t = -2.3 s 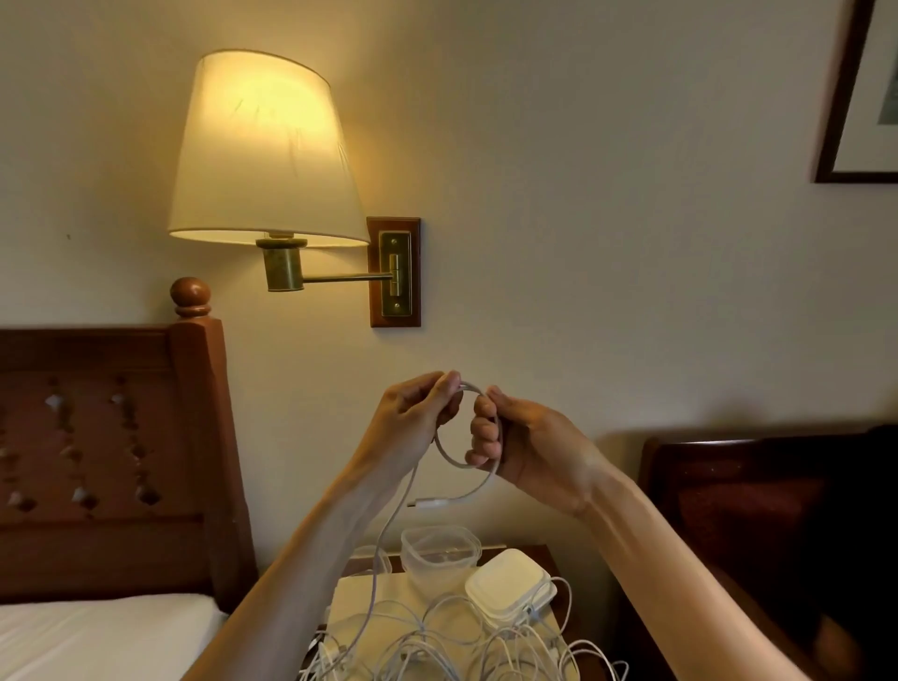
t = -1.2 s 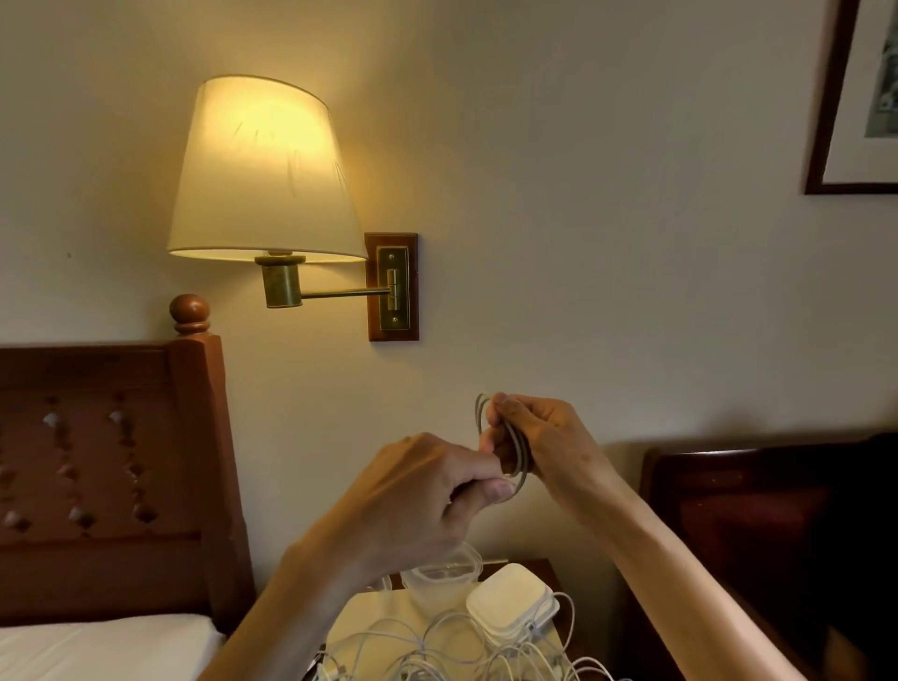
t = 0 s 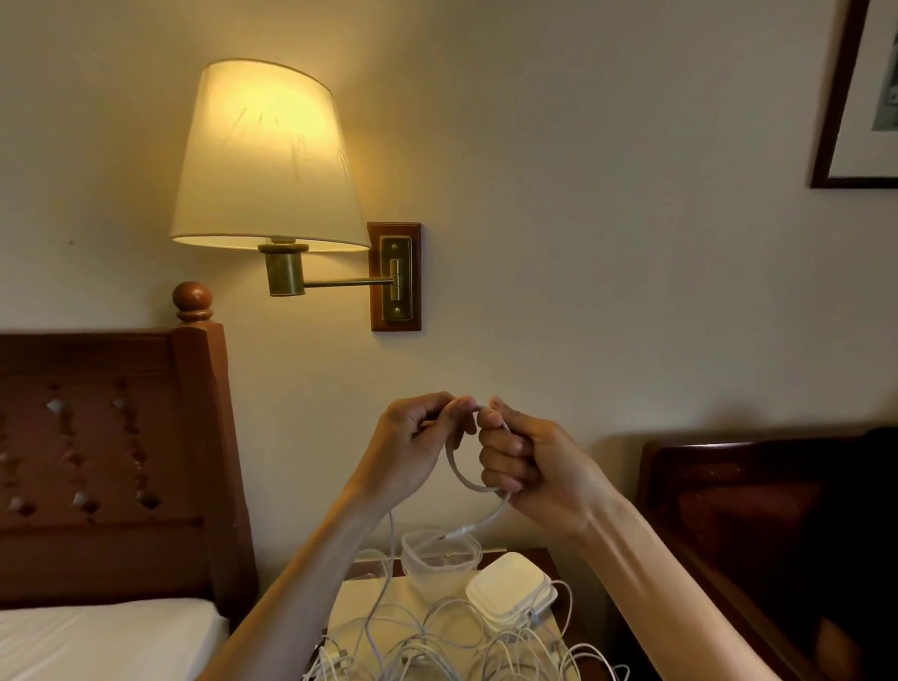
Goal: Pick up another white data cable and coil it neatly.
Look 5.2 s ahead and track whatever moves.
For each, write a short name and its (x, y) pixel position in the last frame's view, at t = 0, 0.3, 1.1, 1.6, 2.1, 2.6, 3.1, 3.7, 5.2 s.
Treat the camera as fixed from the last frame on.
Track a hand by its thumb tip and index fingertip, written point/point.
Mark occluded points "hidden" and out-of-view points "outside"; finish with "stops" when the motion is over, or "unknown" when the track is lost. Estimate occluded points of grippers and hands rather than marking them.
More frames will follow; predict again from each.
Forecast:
white data cable: (474, 452) (523, 412) (483, 457) (474, 456) (539, 396) (498, 458) (477, 461) (511, 414) (501, 454)
left hand: (468, 400)/(469, 435) (396, 447)/(390, 482) (473, 421)/(455, 426) (458, 397)/(484, 433) (385, 454)/(384, 488) (487, 421)/(482, 435) (463, 405)/(451, 438) (452, 500)/(412, 533) (381, 497)/(393, 509)
right hand: (493, 398)/(498, 422) (547, 365)/(552, 383) (477, 408)/(474, 453) (485, 409)/(481, 432) (563, 353)/(570, 367) (482, 398)/(472, 446) (495, 406)/(498, 434) (529, 374)/(512, 406) (524, 406)/(532, 426)

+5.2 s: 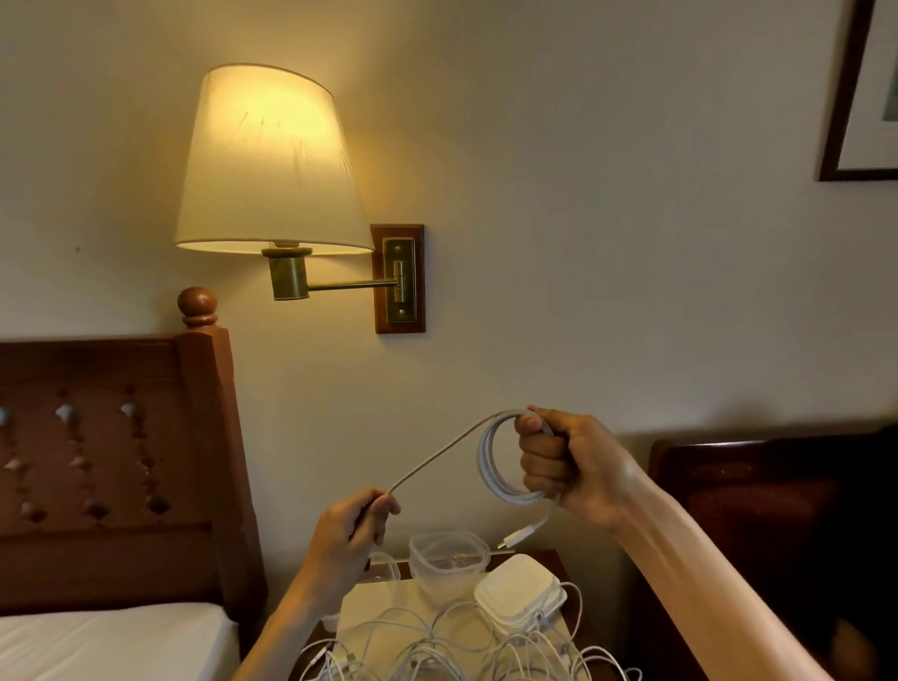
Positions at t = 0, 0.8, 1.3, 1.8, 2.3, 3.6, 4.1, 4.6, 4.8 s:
white data cable: (508, 456) (489, 465) (478, 466) (472, 486) (469, 500) (484, 482) (476, 489) (468, 467) (461, 461)
left hand: (388, 501)/(400, 513) (402, 454)/(420, 457) (477, 521)/(475, 554) (440, 478)/(456, 468) (444, 468)/(464, 455) (454, 467)/(444, 488) (449, 477)/(473, 490) (438, 420)/(449, 472) (428, 418)/(438, 472)
right hand: (530, 408)/(539, 428) (515, 423)/(521, 438) (486, 422)/(477, 464) (474, 445)/(479, 494) (473, 431)/(479, 485) (489, 408)/(488, 429) (478, 413)/(472, 428) (483, 419)/(472, 429) (493, 454)/(490, 452)

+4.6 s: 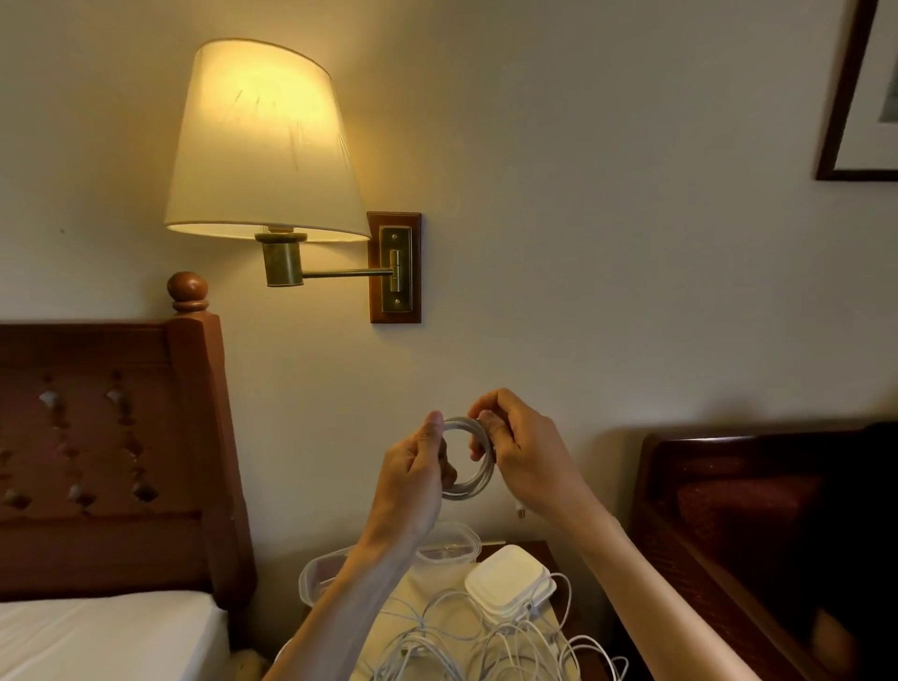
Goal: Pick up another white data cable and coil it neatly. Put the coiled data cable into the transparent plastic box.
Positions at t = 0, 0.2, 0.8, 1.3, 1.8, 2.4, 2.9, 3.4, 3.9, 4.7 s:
white data cable: (464, 458) (457, 453) (456, 457) (451, 454) (442, 453) (475, 535) outside outside outside outside
left hand: (435, 410)/(446, 462) (425, 408)/(434, 463) (424, 413)/(438, 467) (415, 409)/(427, 456) (408, 404)/(410, 447) (456, 483)/(481, 530) outside outside outside (436, 584)/(440, 612)
right hand: (480, 410)/(469, 420) (490, 445)/(486, 443) (463, 452)/(476, 449) (463, 492)/(468, 437) (475, 486)/(483, 448) (498, 520)/(467, 526) outside outside outside (502, 620)/(493, 626)

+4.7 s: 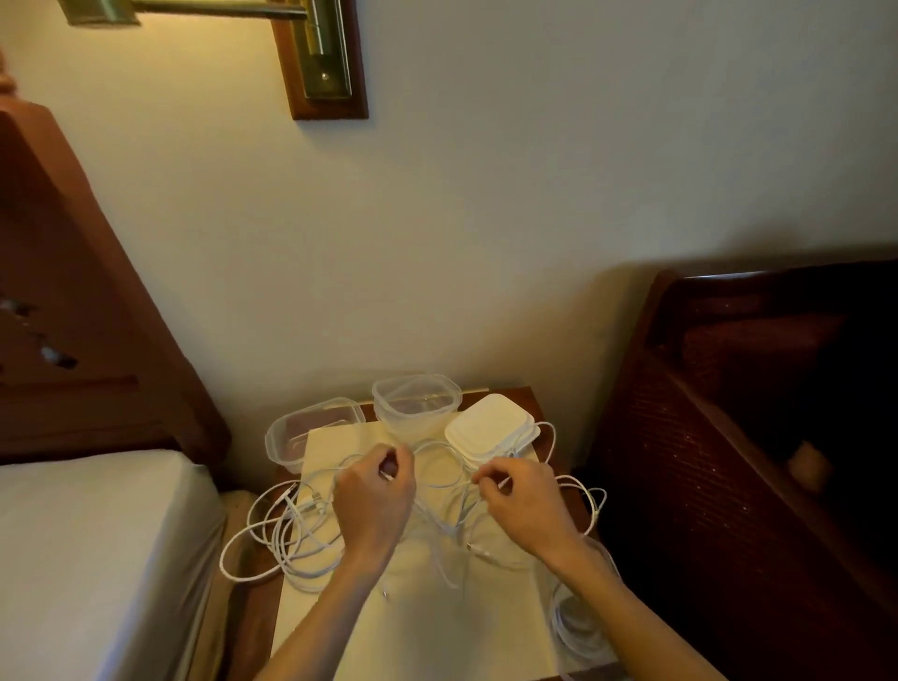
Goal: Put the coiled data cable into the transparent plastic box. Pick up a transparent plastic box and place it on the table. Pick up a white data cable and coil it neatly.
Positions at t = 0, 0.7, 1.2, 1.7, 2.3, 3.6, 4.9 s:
transparent plastic box: (417, 402) (413, 373) (474, 549) outside (525, 671) (521, 608) (521, 608)
left hand: (403, 446)/(409, 474) (374, 368)/(375, 383) (436, 564)/(423, 508) outside/(475, 659) outside/(484, 643) (492, 454)/(492, 443) (459, 481)/(471, 465)
right hand: (480, 476)/(469, 482) (421, 400)/(421, 407) (511, 580)/(521, 584) (563, 619)/(563, 588) (588, 632)/(632, 573) (539, 457)/(526, 411) (520, 447)/(520, 455)

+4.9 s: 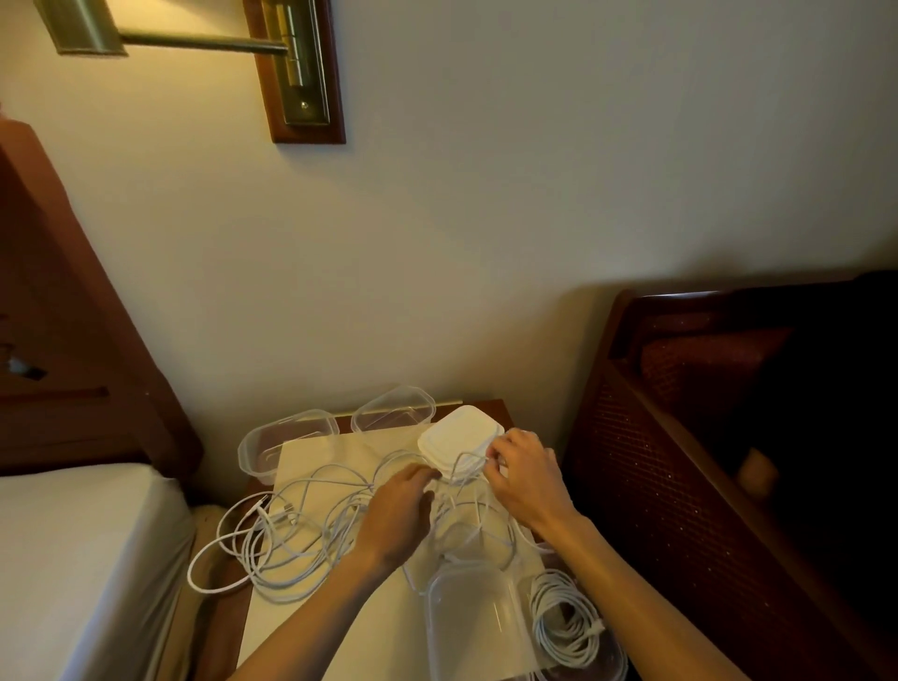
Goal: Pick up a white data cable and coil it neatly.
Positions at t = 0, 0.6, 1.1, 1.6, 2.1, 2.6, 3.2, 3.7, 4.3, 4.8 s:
white data cable: (467, 461) (384, 229) (395, 250) (414, 276) (211, 200) (310, 267) (282, 302) (365, 273) (379, 307) (366, 266)
left hand: (429, 489)/(441, 473) (334, 209)/(350, 211) (356, 312)/(344, 276) (369, 310)/(364, 350) outside/(6, 175) (272, 249)/(287, 280) (132, 298)/(154, 254) (362, 284)/(386, 297) (316, 305)/(319, 249) (318, 249)/(333, 275)
right hand: (487, 454)/(487, 463) (481, 322)/(476, 363) (455, 247)/(420, 242) (436, 255)/(449, 265) (427, 311)/(419, 353) (323, 258)/(317, 306) (375, 257)/(363, 293) (392, 271)/(389, 302) (440, 277)/(436, 324) (430, 273)/(428, 315)

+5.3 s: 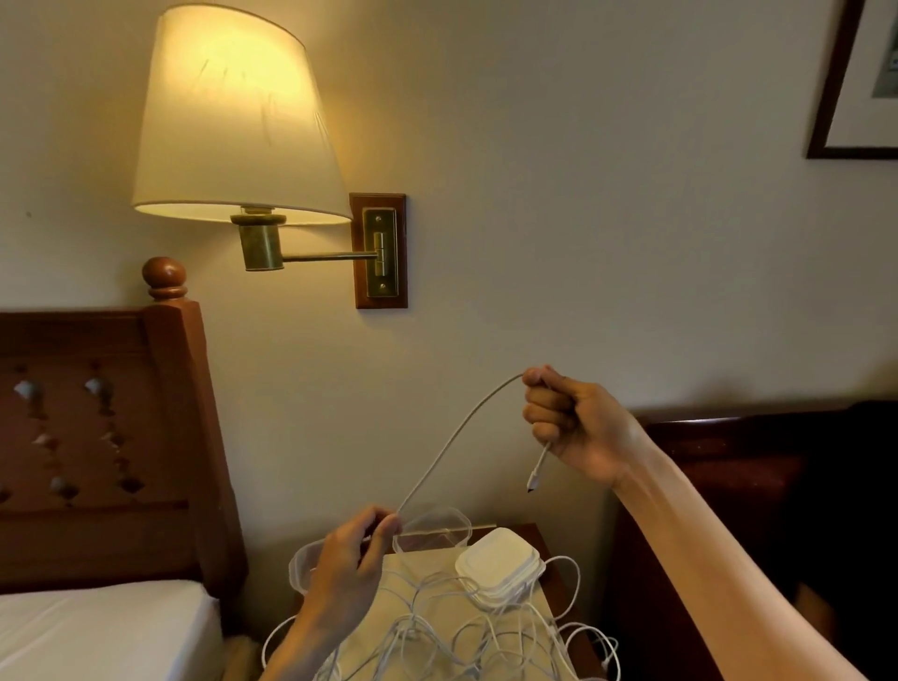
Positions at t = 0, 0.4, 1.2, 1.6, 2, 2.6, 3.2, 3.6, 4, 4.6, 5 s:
white data cable: (456, 433) (486, 456) (460, 433) (513, 383) (493, 412) (468, 440) (474, 407) (485, 345) (481, 335) (445, 383) (458, 346)
left hand: (397, 516)/(406, 541) (484, 491)/(461, 523) (444, 392)/(431, 431) (395, 455)/(399, 482) (512, 478)/(477, 506) (454, 389)/(473, 421) (424, 400)/(442, 434) (411, 398)/(398, 432) (480, 362)/(461, 374) (451, 339)/(418, 357) (390, 414)/(405, 414)
right hand: (541, 367)/(533, 381) (467, 410)/(445, 441) (475, 389)/(489, 410) (525, 348)/(546, 356) (489, 364)/(473, 399) (479, 385)/(483, 417) (498, 368)/(499, 381) (505, 308)/(502, 324) (469, 291)/(454, 323) (451, 338)/(450, 374) (481, 308)/(492, 325)

